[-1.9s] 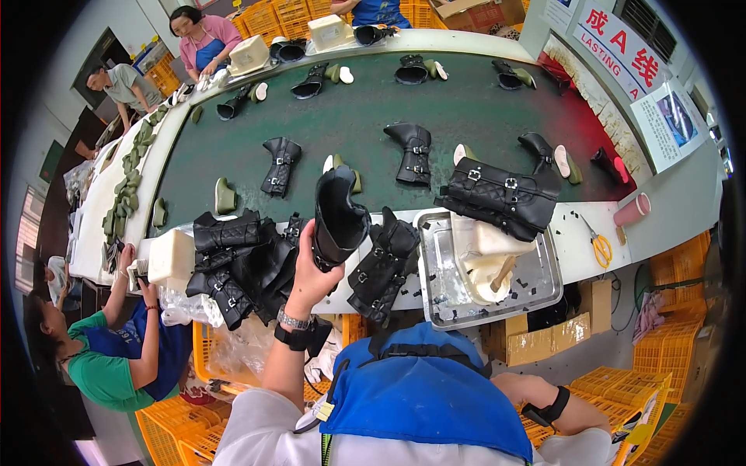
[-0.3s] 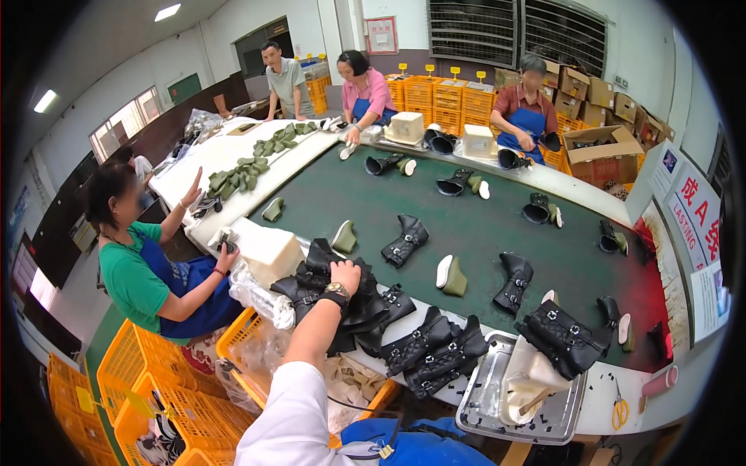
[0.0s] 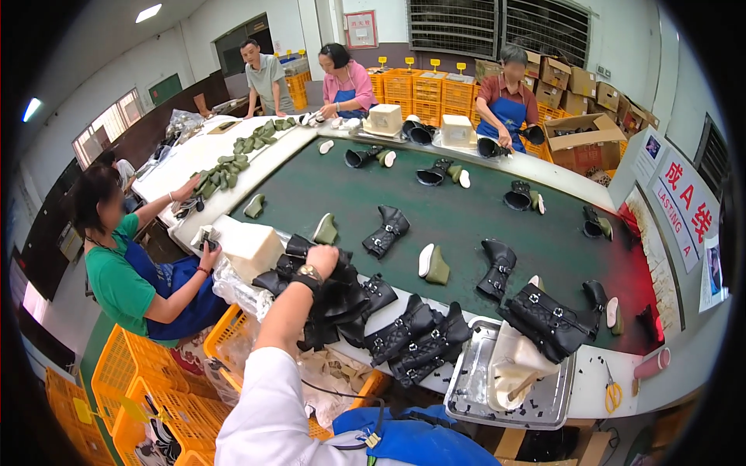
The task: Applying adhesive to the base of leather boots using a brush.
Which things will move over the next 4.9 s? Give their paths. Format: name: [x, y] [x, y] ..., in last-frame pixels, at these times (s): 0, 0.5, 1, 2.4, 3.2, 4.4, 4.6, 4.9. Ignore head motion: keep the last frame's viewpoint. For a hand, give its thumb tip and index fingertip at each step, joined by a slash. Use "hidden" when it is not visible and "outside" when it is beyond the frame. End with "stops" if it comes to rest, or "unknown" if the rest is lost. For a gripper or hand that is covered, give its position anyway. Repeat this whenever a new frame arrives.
black leather buckled boot: [335, 288] [393, 260] [437, 331] [429, 337] [449, 345] [443, 346] [441, 344] [445, 330]
left hand: [332, 255]/[330, 257] [356, 267]/[361, 263] [396, 352]/[402, 347] [412, 361]/[431, 316] [439, 380]/[444, 325] [425, 376]/[442, 332] [422, 373]/[438, 326] [425, 357]/[430, 303]
right hand: [481, 444]/[476, 434] [487, 444]/[480, 432] [461, 349]/[461, 336] [479, 361]/[472, 357] [434, 366]/[440, 362] [438, 383]/[444, 374] [438, 394]/[443, 381] [511, 390]/[517, 380]

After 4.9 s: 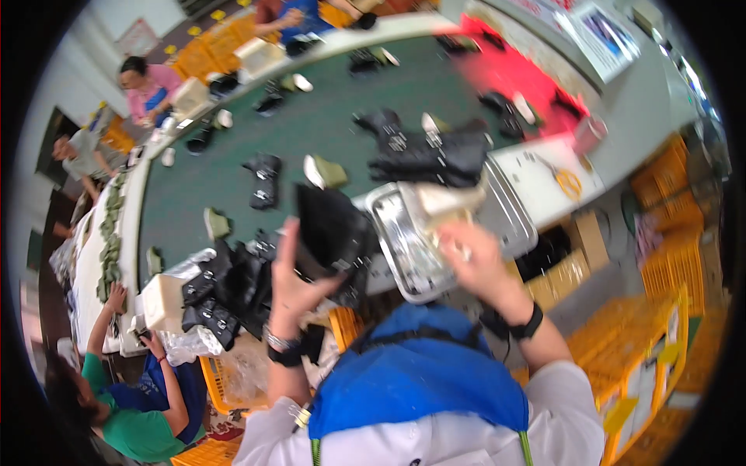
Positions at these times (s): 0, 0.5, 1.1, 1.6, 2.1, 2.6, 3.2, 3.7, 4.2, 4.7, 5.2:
black leather buckled boot: [330, 236] [304, 209] [360, 247] [400, 268] [404, 275] [398, 271] [336, 232] [237, 293] [319, 267] [395, 252] [390, 244]
wooden-handled glue brush: [454, 240] [463, 234] [486, 239] [505, 208] [480, 227] [491, 228] [514, 187] [303, 127] [421, 141] [470, 163] [454, 173]
left hand: [334, 275]/[295, 224] [295, 241]/[311, 191] [340, 264]/[359, 240] [362, 281]/[402, 268] [367, 298]/[403, 276] [368, 315]/[393, 258] [333, 284]/[328, 227] [264, 336]/[241, 284] [316, 333]/[310, 263] [379, 312]/[369, 236] [382, 291]/[371, 229]
right hand: [445, 247]/[443, 233] [456, 228]/[464, 227] [484, 232]/[486, 233] [528, 204]/[510, 201] [464, 231]/[464, 226] [475, 227]/[476, 223] [508, 181]/[502, 183] [311, 102]/[304, 106] [441, 111]/[421, 130] [437, 161]/[439, 161] [433, 164]/[436, 174]

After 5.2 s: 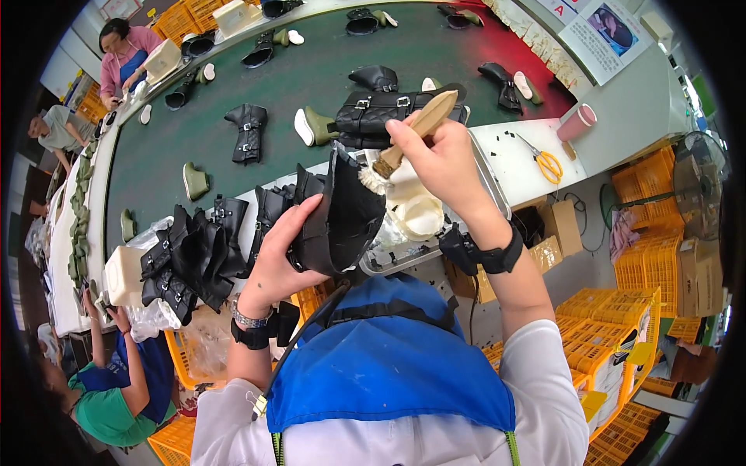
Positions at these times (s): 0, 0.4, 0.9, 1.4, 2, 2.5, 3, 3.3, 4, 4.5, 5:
black leather buckled boot: [340, 216] [338, 211] [330, 195] [317, 184] [320, 187] [283, 198] [246, 191] [242, 187] [271, 196] [319, 214] [306, 193]
wooden-handled glue brush: [410, 137] [405, 146] [404, 156] [384, 184] [388, 165] [424, 147] [439, 156] [453, 165] [454, 120] [357, 136] [388, 134]
left hand: [332, 268]/[319, 199] [327, 259]/[317, 194] [324, 238]/[312, 181] [316, 225]/[298, 173] [319, 229]/[302, 180] [271, 202]/[276, 175] [207, 193]/[252, 159] [200, 186]/[239, 152] [301, 207]/[293, 166] [303, 202]/[291, 163] [285, 195]/[271, 158]
right hand: [390, 128]/[395, 139] [383, 140]/[389, 144] [390, 143]/[391, 154] [364, 184]/[370, 183] [369, 163]/[375, 161] [416, 140]/[406, 139] [441, 148]/[429, 150] [456, 156]/[443, 157] [460, 107]/[441, 109] [337, 144]/[346, 142] [369, 129]/[373, 142]

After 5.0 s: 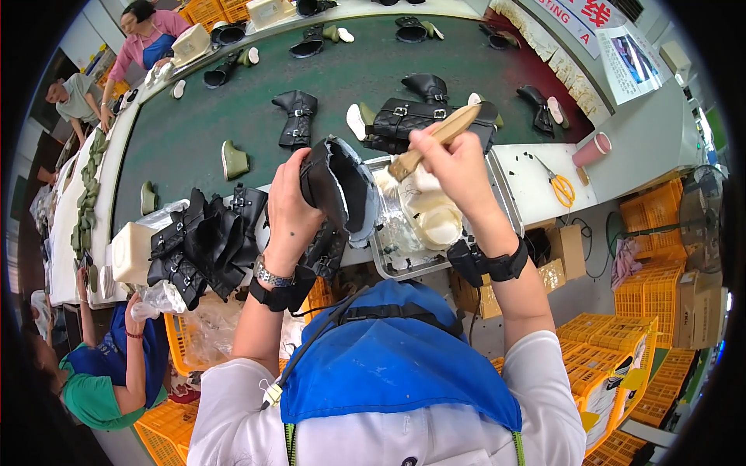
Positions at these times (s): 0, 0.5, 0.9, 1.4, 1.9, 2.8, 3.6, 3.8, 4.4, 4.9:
black leather buckled boot: [339, 190] [344, 204] [339, 199] [342, 200] [343, 196] [276, 162] [183, 120] [196, 121] [204, 163] [208, 162]
wooden-handled glue brush: [429, 142] [411, 142] [409, 168] [414, 157] [411, 159] [356, 156] [420, 191] [428, 201] [456, 219] [491, 217]
left hand: [317, 190]/[309, 151] [329, 198]/[320, 160] [319, 194]/[313, 159] [323, 198]/[314, 161] [332, 211]/[315, 167] [295, 196]/[313, 187] [175, 138]/[177, 138] [188, 137]/[190, 137] [195, 156]/[193, 143] [309, 314]/[306, 329]
right hand: [412, 135]/[413, 148] [398, 134]/[399, 144] [394, 164]/[397, 167] [407, 143]/[404, 153] [398, 153]/[394, 151] [339, 169]/[349, 160] [412, 209]/[415, 206] [420, 218]/[422, 213] [453, 223]/[450, 211] [479, 214]/[478, 211]

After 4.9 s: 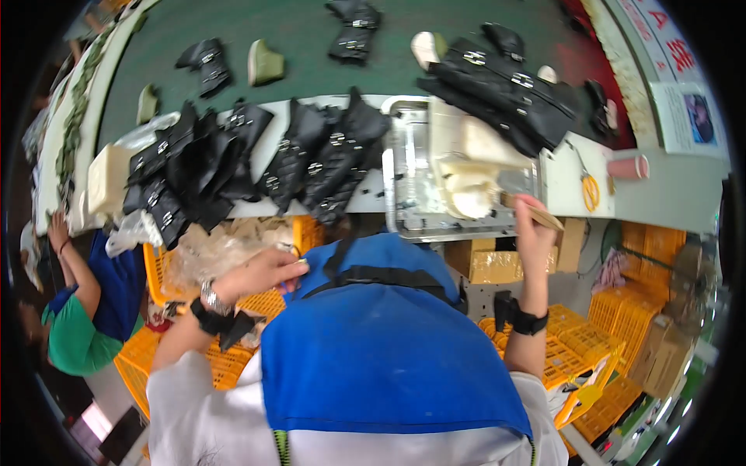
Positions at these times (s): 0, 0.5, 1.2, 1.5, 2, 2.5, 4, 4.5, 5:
wooden-handled glue brush: [530, 210] [486, 195] stops
left hand: [305, 268]/[298, 282] [219, 274]/[233, 275] [246, 373]/[262, 333] [245, 371]/[239, 332] [229, 382]/[224, 353] [234, 395]/[228, 371] [246, 361]/[252, 359] [252, 359]/[255, 356] [259, 372]/[262, 370]
right hand: [519, 202]/[517, 196] [478, 197]/[481, 195] [373, 342]/[355, 337] [334, 413]/[296, 402] [316, 399]/[284, 387] [305, 400]/[292, 391] [308, 374]/[303, 362] [302, 367]/[303, 356] [299, 365]/[306, 354]

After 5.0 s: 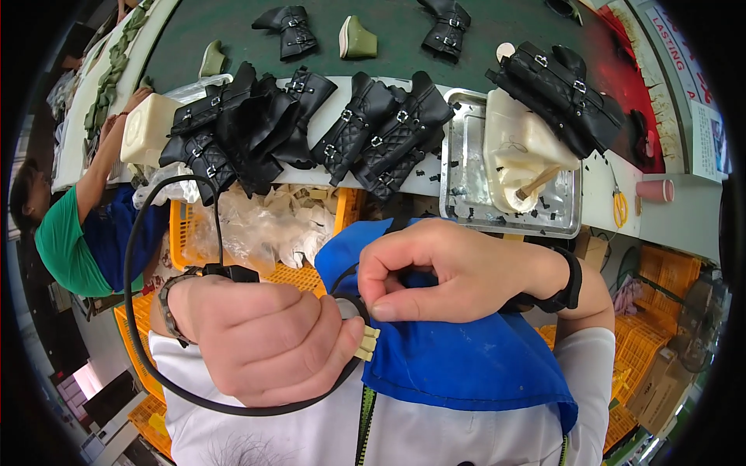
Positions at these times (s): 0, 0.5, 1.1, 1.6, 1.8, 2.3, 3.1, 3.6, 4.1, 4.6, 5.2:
left hand: [330, 324]/[339, 321] [332, 325]/[345, 330] [331, 319]/[355, 313] [358, 328]/[372, 300] [361, 337]/[371, 308] [341, 334]/[344, 325] [353, 343]/[355, 326] [337, 336]/[347, 330] [356, 323]/[353, 319] [363, 331]/[359, 326] [355, 343]/[363, 302]
right hand: [381, 317]/[384, 309] [382, 318]/[385, 311] [382, 315]/[381, 312] [392, 302]/[387, 304] [393, 306]/[381, 289] [382, 379]/[374, 360] [419, 321]/[381, 296] [431, 374]/[414, 358] [445, 375]/[423, 368] [440, 386]/[425, 390] [461, 383]/[450, 369]

